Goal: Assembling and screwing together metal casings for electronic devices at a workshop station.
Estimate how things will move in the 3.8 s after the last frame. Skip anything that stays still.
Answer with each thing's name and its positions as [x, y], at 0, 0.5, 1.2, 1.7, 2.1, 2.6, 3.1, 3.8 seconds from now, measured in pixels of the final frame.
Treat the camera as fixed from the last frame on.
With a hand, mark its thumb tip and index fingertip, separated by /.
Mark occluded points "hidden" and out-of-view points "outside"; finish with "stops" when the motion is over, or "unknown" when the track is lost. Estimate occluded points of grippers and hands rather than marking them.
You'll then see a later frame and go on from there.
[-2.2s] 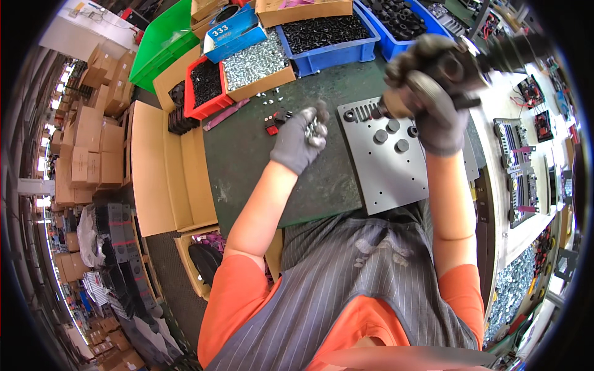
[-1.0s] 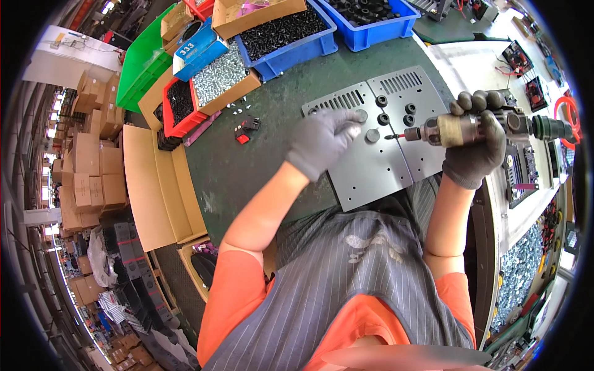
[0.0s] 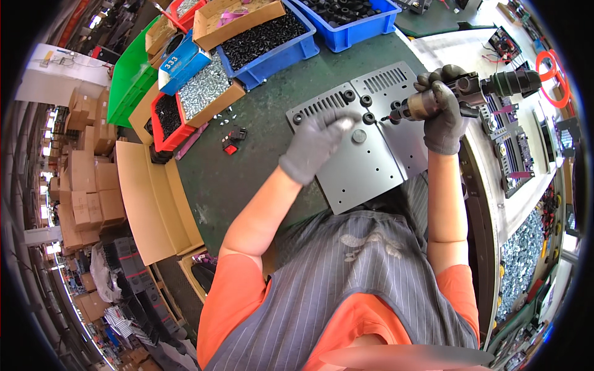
pneumatic screwdriver: [450, 96] [478, 131] [482, 169] [449, 72] [386, 31] [353, 22] [425, 67] [470, 95]
handful of silver screws: hidden [364, 169] [366, 181] [348, 152] [334, 131] [318, 109] [324, 131] hidden
left hand: [348, 121]/[358, 122] [365, 145]/[384, 149] [369, 154]/[384, 153] [349, 99]/[343, 88] [351, 101]/[346, 92] [316, 90]/[324, 84] [319, 105]/[330, 99] [362, 108]/[360, 98]
right hand: [442, 87]/[449, 68] [490, 126]/[492, 91] [493, 178]/[505, 135] [448, 56]/[447, 43] [361, 31]/[366, 13] [330, 45]/[332, 30] [409, 63]/[414, 29] [480, 81]/[475, 63]

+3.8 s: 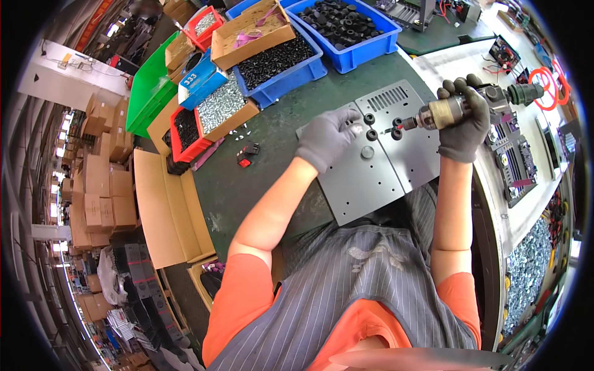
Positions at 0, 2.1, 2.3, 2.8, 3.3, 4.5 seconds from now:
pneumatic screwdriver: [464, 107] [482, 149] [496, 126] [485, 78] [452, 41] [488, 145]
black rubber foot: [397, 122] [397, 122] [397, 122] [403, 120] [408, 90] [408, 90]
left hand: [365, 125]/[363, 116] [372, 142]/[393, 153] [388, 126]/[385, 115] [400, 118]/[401, 109] [412, 95]/[407, 88] [378, 149]/[396, 156]
right hand: [472, 92]/[468, 75] [491, 154]/[496, 112] [504, 118]/[505, 93] [479, 68]/[481, 54] [434, 36]/[440, 26] [497, 155]/[499, 107]

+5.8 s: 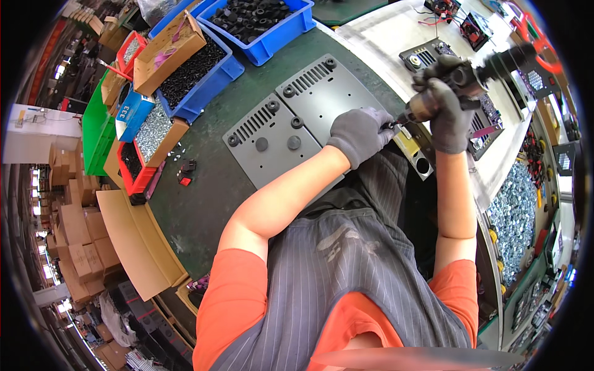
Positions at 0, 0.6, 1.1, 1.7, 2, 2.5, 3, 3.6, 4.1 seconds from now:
pneumatic screwdriver: [455, 86] [429, 69] [422, 147] [419, 135] [435, 127] [400, 119] [375, 99] [371, 135] [359, 157]
black rubber foot: [297, 122] [297, 122] [297, 122] [297, 122] [296, 123] [347, 161] [345, 161] stops
handful of silver screws: hidden [303, 143] [307, 174] hidden hidden hidden hidden [276, 177] [282, 190]
left hand: [396, 132]/[390, 121] [304, 116]/[320, 111] [304, 146]/[324, 142] [306, 159]/[329, 164] [304, 124]/[296, 117] [354, 166]/[348, 152] [350, 158]/[343, 151] [274, 149]/[288, 143] [282, 163]/[299, 157]
right hand: [441, 81]/[445, 57] [407, 73]/[407, 50] [421, 152]/[432, 85] [445, 128]/[431, 80] [453, 119]/[443, 81] [386, 124]/[384, 88] [350, 122]/[341, 86] [384, 141]/[370, 71] [376, 174]/[365, 101]

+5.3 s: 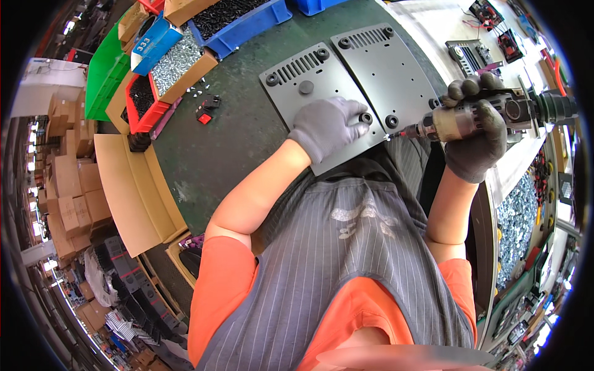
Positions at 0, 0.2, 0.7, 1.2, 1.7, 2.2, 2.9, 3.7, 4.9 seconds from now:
pneumatic screwdriver: [483, 117] [472, 113] [436, 90] [463, 103] [464, 119] [457, 108] [433, 119] [344, 102] [329, 138]
black rubber foot: [366, 119] [374, 133] stops
black rubber foot: [305, 87] [305, 87] [305, 87] [305, 87] [305, 87] [305, 87] [309, 134] hidden [321, 161]
left hand: [366, 127]/[362, 110] [374, 142]/[373, 126] [342, 109]/[348, 100] [328, 99]/[350, 102] [339, 117]/[362, 119] [337, 114]/[350, 110] [315, 140]/[308, 124] [332, 166]/[321, 152] [265, 86]/[265, 68]
right hand: [490, 113]/[486, 72] [465, 108]/[464, 69] [397, 96]/[403, 70] [449, 103]/[455, 50] [475, 130]/[489, 72] [481, 101]/[472, 65] [437, 122]/[429, 68] [301, 140]/[298, 121] [323, 158]/[308, 137]

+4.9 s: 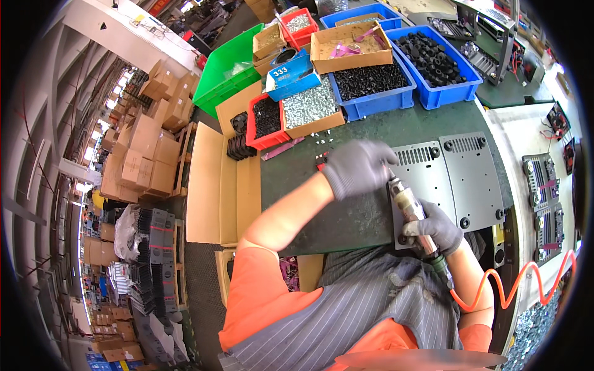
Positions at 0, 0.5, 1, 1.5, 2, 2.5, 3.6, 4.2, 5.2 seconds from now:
pneumatic screwdriver: [418, 223] [417, 219] [418, 213] [419, 217] [418, 217] [440, 267] [460, 300] [458, 292] [450, 279]
small black screws: hidden hidden hidden hidden [263, 111] [395, 197] [424, 188] [423, 187] [434, 211]
left hand: [385, 164]/[389, 149] [297, 84]/[298, 77] [274, 102]/[268, 97] [270, 118]/[269, 116] [262, 106]/[267, 104] [386, 185]/[401, 190] [426, 185]/[437, 179] [422, 185]/[432, 182] [431, 198]/[440, 205]
right hand: [409, 236]/[402, 216] [411, 230]/[405, 205] [416, 228]/[408, 207] [415, 229]/[408, 205] [416, 228]/[408, 202] [436, 294]/[432, 252] [451, 321]/[460, 285] [450, 309]/[459, 277] [443, 309]/[452, 261]

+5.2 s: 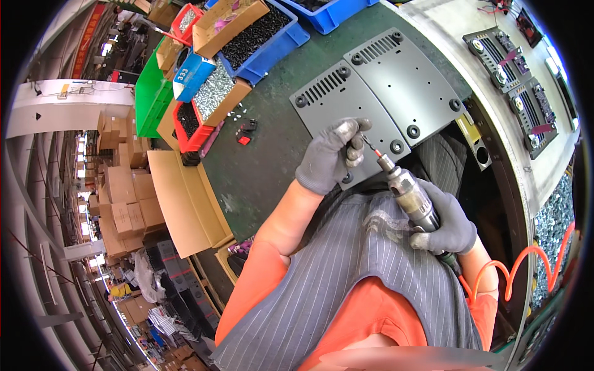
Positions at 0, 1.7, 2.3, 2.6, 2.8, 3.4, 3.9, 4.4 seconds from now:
pneumatic screwdriver: [416, 204] [431, 208] [431, 199] [429, 189] [441, 201] [510, 219] [504, 175] [512, 165]
grey vented metal casing: [346, 113] [336, 130] [336, 129] [329, 124] stops
black rubber foot: [344, 71] [358, 97] [358, 96] [357, 95] stops
left hand: [347, 122]/[366, 125] [345, 149]/[334, 127] [341, 150]/[336, 124] [313, 119]/[311, 116] [218, 104]/[223, 90] [190, 100]/[181, 82] [417, 302]/[460, 293] [430, 281]/[463, 282]
right hand: [417, 243]/[413, 182] [430, 251]/[422, 187] [427, 238]/[418, 175] [433, 239]/[422, 171] [440, 248]/[430, 182] [504, 214]/[500, 205] [509, 171]/[499, 174] [474, 176]/[463, 179]

